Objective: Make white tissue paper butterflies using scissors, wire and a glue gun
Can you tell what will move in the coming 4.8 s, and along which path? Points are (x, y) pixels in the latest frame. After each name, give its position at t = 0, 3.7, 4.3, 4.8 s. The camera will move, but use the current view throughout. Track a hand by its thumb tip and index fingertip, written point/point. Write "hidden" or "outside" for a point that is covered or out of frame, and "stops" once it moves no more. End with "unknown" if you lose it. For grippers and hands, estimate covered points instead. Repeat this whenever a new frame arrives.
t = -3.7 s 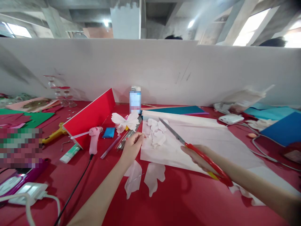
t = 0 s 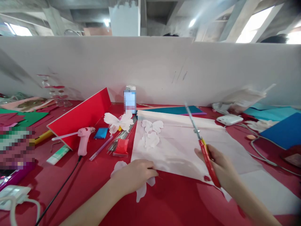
scissors with red and yellow handles: (202, 144) (187, 168) (181, 174) (202, 146)
left hand: (147, 174)/(156, 180) (143, 172)/(148, 182) (142, 173)/(144, 188) (138, 161)/(150, 165)
right hand: (195, 149)/(202, 156) (168, 166)/(165, 173) (166, 168)/(166, 177) (196, 145)/(199, 154)

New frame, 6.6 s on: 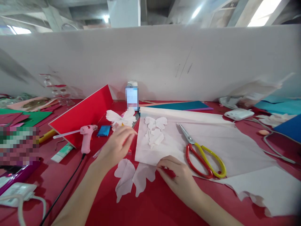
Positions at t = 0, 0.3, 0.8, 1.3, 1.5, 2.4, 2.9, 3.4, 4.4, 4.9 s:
short thin metal wire: (155, 166) (140, 168) (149, 170) (134, 175) (132, 175) (131, 172) (129, 170) stops
white tissue paper butterfly wing: (143, 176) (140, 179) (160, 191) (150, 202) stops
left hand: (132, 136)/(137, 137) (119, 127)/(123, 127) (124, 131)/(127, 132) (116, 127)/(118, 129) (123, 135)/(123, 139) (124, 165)/(113, 164) (123, 166)/(113, 163) stops
right hand: (162, 167)/(156, 169) (149, 169)/(146, 172) (172, 178)/(173, 185) (146, 180)/(142, 186) (144, 179)/(140, 186) (142, 178)/(139, 186) (142, 181)/(135, 178) (141, 181)/(134, 175) (140, 170)/(138, 174) (141, 171)/(138, 176)

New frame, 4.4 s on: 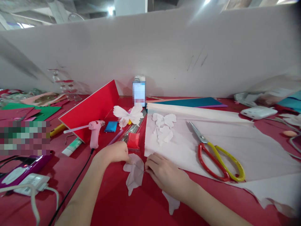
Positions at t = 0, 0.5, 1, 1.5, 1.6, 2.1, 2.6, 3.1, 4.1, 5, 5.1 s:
left hand: (132, 164)/(122, 157) (132, 163)/(123, 158) (133, 164)/(123, 159) (132, 164)/(122, 159) (132, 164)/(123, 160) (127, 158)/(123, 161) (132, 160)/(124, 160) stops
right hand: (149, 168)/(147, 172) (150, 169)/(148, 174) (152, 185)/(143, 177) (153, 185)/(142, 178) (153, 185)/(142, 178) (153, 183)/(142, 178) (153, 183)/(142, 178) (154, 184)/(141, 178) (154, 182)/(145, 179) (149, 185)/(141, 179) (147, 188)/(141, 182)

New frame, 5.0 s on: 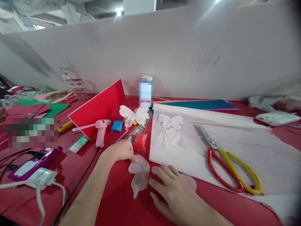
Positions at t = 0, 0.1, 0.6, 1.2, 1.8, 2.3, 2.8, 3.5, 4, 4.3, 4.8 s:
pink hot glue gun: (101, 129) (101, 129) (101, 129) (101, 129) (101, 129) (101, 129) (94, 125) (119, 162) (123, 165) stops
short thin metal wire: (143, 168) (143, 168) (144, 169) (143, 168) (142, 167) (143, 168) (143, 169) (145, 172) stops
left hand: (137, 162)/(131, 161) (137, 162)/(131, 161) (137, 162)/(131, 161) (137, 162)/(130, 161) (136, 157)/(126, 158) (103, 137)/(96, 142) (98, 136)/(92, 133) (120, 173)/(108, 174) (124, 174)/(107, 179) (122, 173)/(109, 177) (122, 174)/(111, 182)
right hand: (155, 189)/(146, 182) (153, 192)/(146, 185) (154, 189)/(147, 182) (162, 183)/(148, 175) (163, 186)/(147, 177) stops

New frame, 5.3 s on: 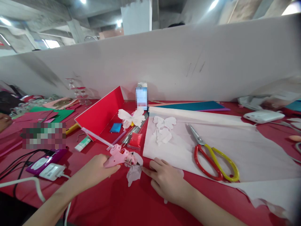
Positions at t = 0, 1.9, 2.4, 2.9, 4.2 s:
pink hot glue gun: (117, 156) (114, 152) (114, 150) (113, 150) (111, 147)
left hand: (119, 163)/(108, 170) (114, 160)/(105, 165) (114, 158)/(102, 163) (114, 157)/(101, 164) (112, 154)/(98, 160)

